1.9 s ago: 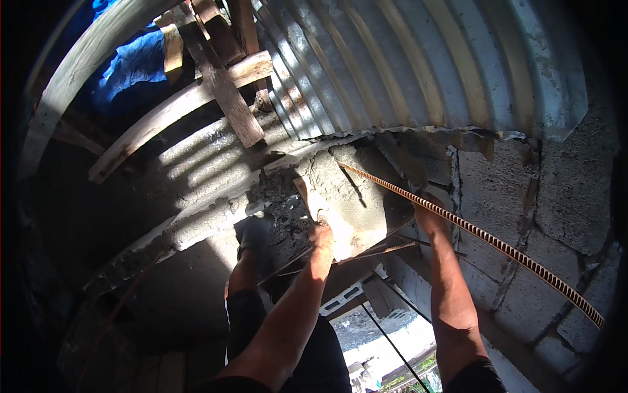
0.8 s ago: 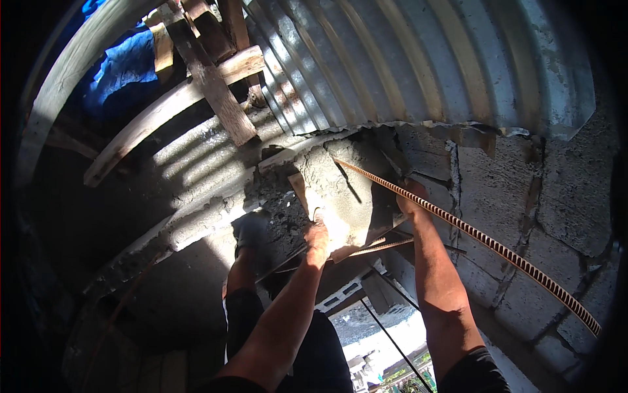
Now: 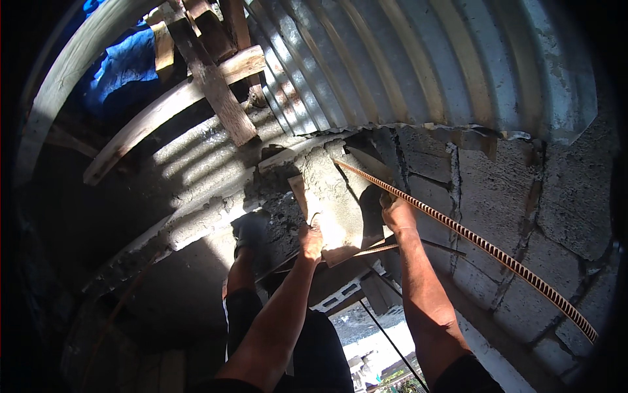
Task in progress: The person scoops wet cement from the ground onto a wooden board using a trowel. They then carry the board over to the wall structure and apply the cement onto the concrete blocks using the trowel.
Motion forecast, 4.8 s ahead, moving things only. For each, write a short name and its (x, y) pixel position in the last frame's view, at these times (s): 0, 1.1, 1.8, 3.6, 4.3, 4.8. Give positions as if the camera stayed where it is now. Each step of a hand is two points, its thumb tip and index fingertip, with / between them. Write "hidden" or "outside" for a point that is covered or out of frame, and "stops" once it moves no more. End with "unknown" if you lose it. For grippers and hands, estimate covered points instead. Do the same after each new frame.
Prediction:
pointed metal trowel: (374, 173) (372, 219) (319, 208) (386, 180) (350, 207) (351, 209)
left hand: (308, 232)/(316, 225) (328, 226)/(331, 223) (320, 217)/(322, 220) (320, 222)/(322, 213) (323, 228)/(323, 217) (329, 230)/(329, 218)
right hand: (384, 198)/(389, 194) (386, 248)/(387, 250) (327, 214)/(320, 223) (410, 182)/(417, 187) (375, 212)/(378, 216) (383, 219)/(384, 216)

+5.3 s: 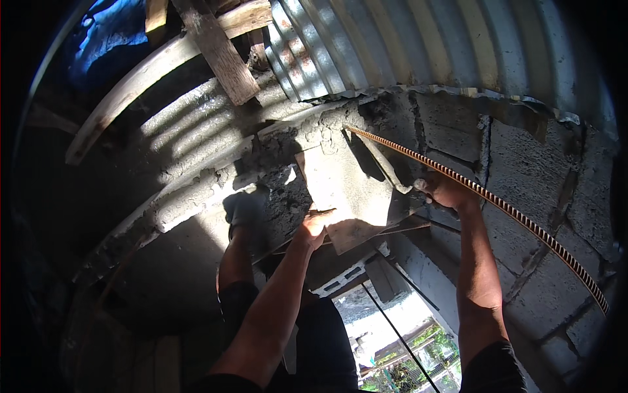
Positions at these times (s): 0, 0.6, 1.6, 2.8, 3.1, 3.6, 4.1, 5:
wooden mortar board: (351, 196) (354, 200) (360, 203) (335, 204) (332, 208) (331, 208) (328, 204) (288, 280)
pointed metal trowel: (390, 172) (394, 176) (395, 151) (404, 157) (375, 200) (347, 151) (376, 190) (373, 229)
left hand: (334, 211)/(334, 200) (338, 217)/(339, 206) (346, 223)/(345, 213) (323, 225)/(326, 217) (323, 229)/(328, 223) (329, 229)/(330, 222) (320, 224)/(321, 219) (286, 301)/(280, 288)
right hand: (417, 180)/(419, 188) (428, 191)/(428, 195) (417, 174)/(420, 166) (410, 189)/(417, 183) (394, 244)/(396, 236) (355, 180)/(352, 184) (385, 225)/(383, 229) (372, 249)/(364, 252)

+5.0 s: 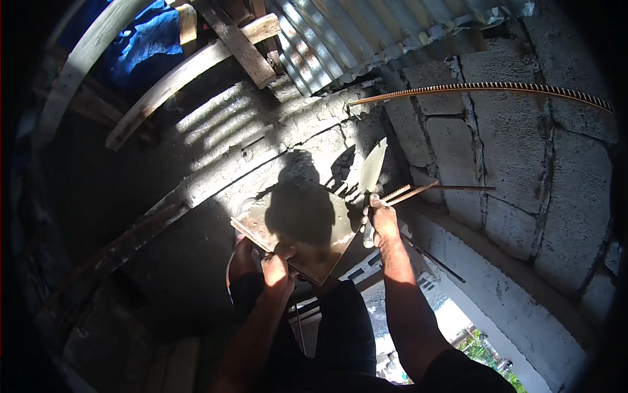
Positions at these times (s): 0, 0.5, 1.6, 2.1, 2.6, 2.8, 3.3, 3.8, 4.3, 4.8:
wooden mortar board: (296, 230) (268, 224) (250, 218) (243, 219) (251, 212) stops
pointed metal trowel: (371, 177) (316, 152) (299, 151) (339, 144) (396, 120) (398, 105) (413, 110) (401, 95) (400, 90) (404, 96)
left hand: (293, 250)/(289, 240) (257, 243)/(255, 230) (244, 240)/(238, 233) (234, 239)/(228, 234) (243, 227)/(238, 223) stops
right hand: (373, 197)/(367, 201) (317, 161)/(308, 166) (303, 165)/(305, 169) (332, 155)/(331, 155) (408, 134)/(411, 142) (417, 109)/(421, 113) (414, 124)/(422, 125) (405, 120)/(409, 120) (408, 111)/(410, 110) (411, 119)/(413, 114)

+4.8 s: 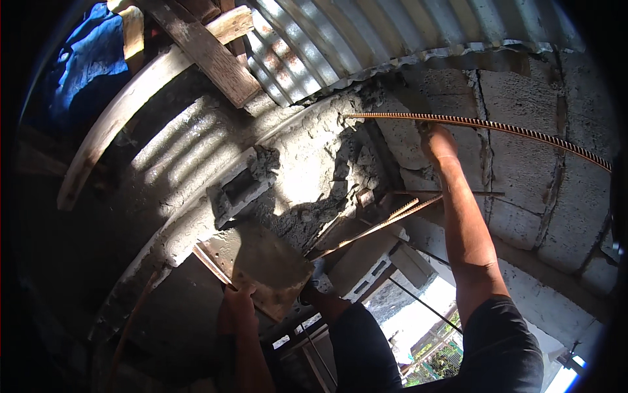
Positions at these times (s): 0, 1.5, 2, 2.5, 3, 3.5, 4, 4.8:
wooden mortar board: (255, 267) (252, 269) (237, 278) (283, 347) (248, 363) outside outside outside
pointed metal trowel: (414, 105) (396, 143) (294, 199) (383, 253) (421, 112) (460, 206) (408, 378) (472, 276)
left hand: (252, 286)/(244, 281) (250, 285)/(241, 278) (252, 300)/(241, 294) (279, 387)/(263, 365) outside outside outside unknown
right hand: (425, 132)/(425, 126) (404, 163)/(405, 167) (310, 216)/(303, 221) (392, 292)/(392, 291) (427, 150)/(427, 137) (453, 249)/(450, 238) (429, 391)/(428, 376) (437, 339)/(425, 318)

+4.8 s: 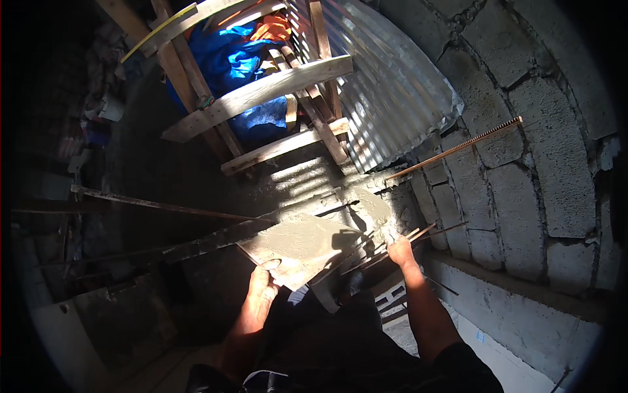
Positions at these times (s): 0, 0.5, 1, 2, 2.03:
wooden mortar board: (299, 248) (217, 357) (217, 334) (186, 355) (186, 356)
pointed metal trowel: (376, 210) (400, 274) (396, 295) (196, 300) (193, 298)
left hand: (258, 274)/(258, 267) (218, 358)/(213, 354) (212, 342)/(211, 340) (190, 366)/(189, 363) (191, 368)/(190, 365)
right hand: (363, 235)/(363, 233) (408, 289)/(408, 293) (400, 312)/(402, 313) (213, 312)/(219, 310) (209, 309)/(215, 307)

